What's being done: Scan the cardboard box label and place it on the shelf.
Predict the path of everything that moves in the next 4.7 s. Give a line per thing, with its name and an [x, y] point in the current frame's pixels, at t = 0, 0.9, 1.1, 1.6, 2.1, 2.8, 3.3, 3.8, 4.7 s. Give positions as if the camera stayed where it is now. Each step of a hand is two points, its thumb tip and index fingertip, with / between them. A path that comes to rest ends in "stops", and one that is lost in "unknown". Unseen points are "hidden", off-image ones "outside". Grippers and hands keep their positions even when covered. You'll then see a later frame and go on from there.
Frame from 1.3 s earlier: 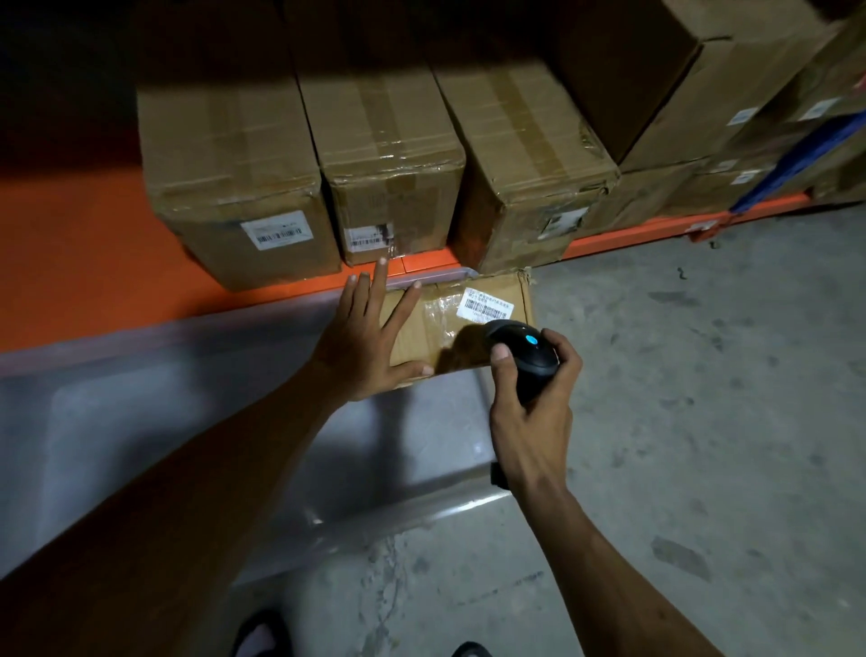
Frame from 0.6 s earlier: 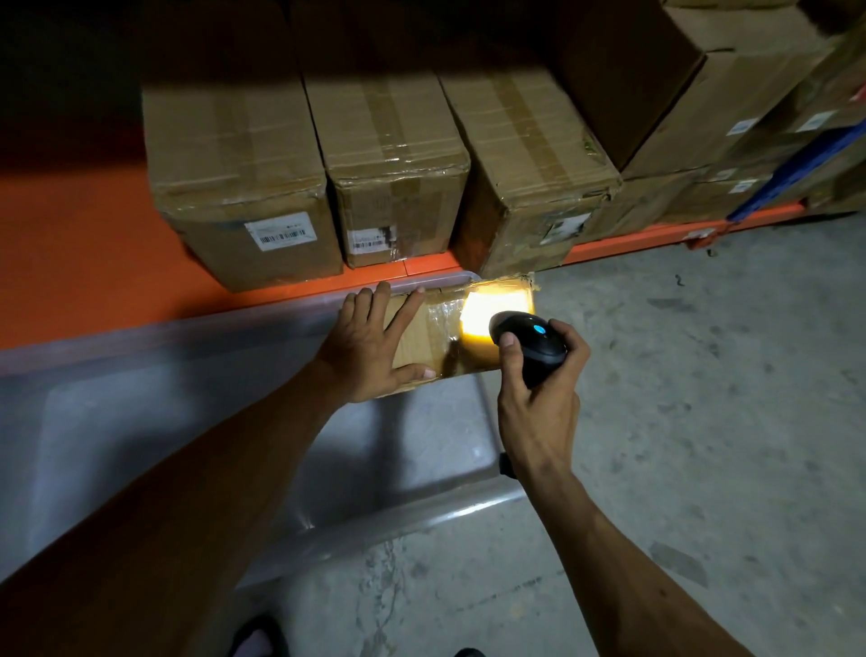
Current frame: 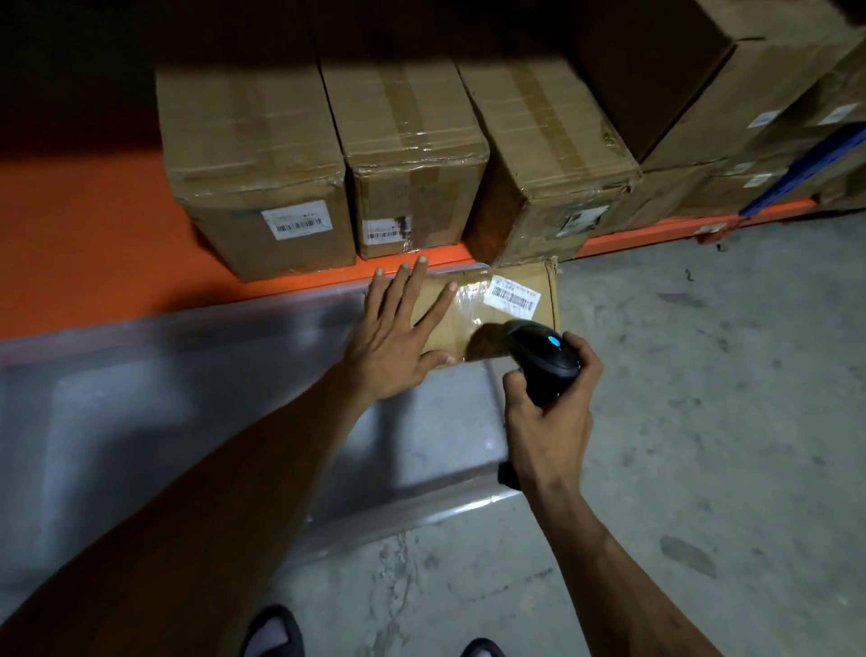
taped cardboard box with barcode label: [470, 318] [470, 318] [470, 318] [470, 318] [450, 322] [797, 400] hidden hidden hidden
black handheld barcode scanner: [541, 371] [437, 420] [428, 421] [443, 455] [443, 455] [443, 455] [443, 455] hidden hidden
left hand: [456, 352]/[447, 281] [447, 310]/[445, 253] [446, 310]/[444, 251] [449, 318]/[445, 259] [421, 266]/[368, 218] [417, 154]/[323, 126] unknown
right hand: [516, 377]/[567, 336] [434, 405]/[450, 388] [427, 404]/[441, 384] [476, 357]/[502, 341] [493, 232]/[522, 215] outside unknown

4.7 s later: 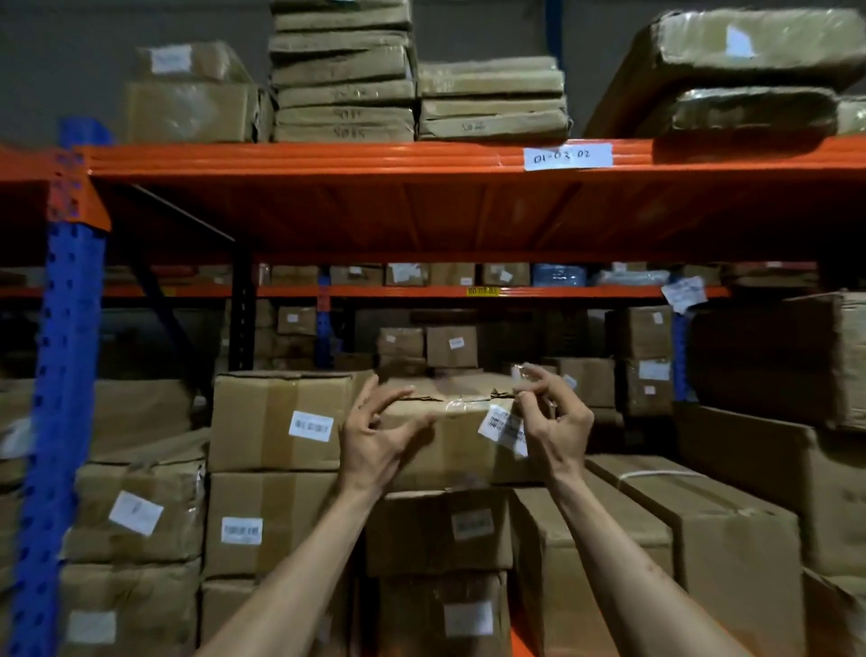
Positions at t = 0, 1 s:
taped cardboard box with barcode label: [457, 431] [432, 430]
left hand: [435, 416]/[417, 394] [410, 426]/[390, 394]
right hand: [520, 392]/[516, 396] [458, 411]/[464, 380]

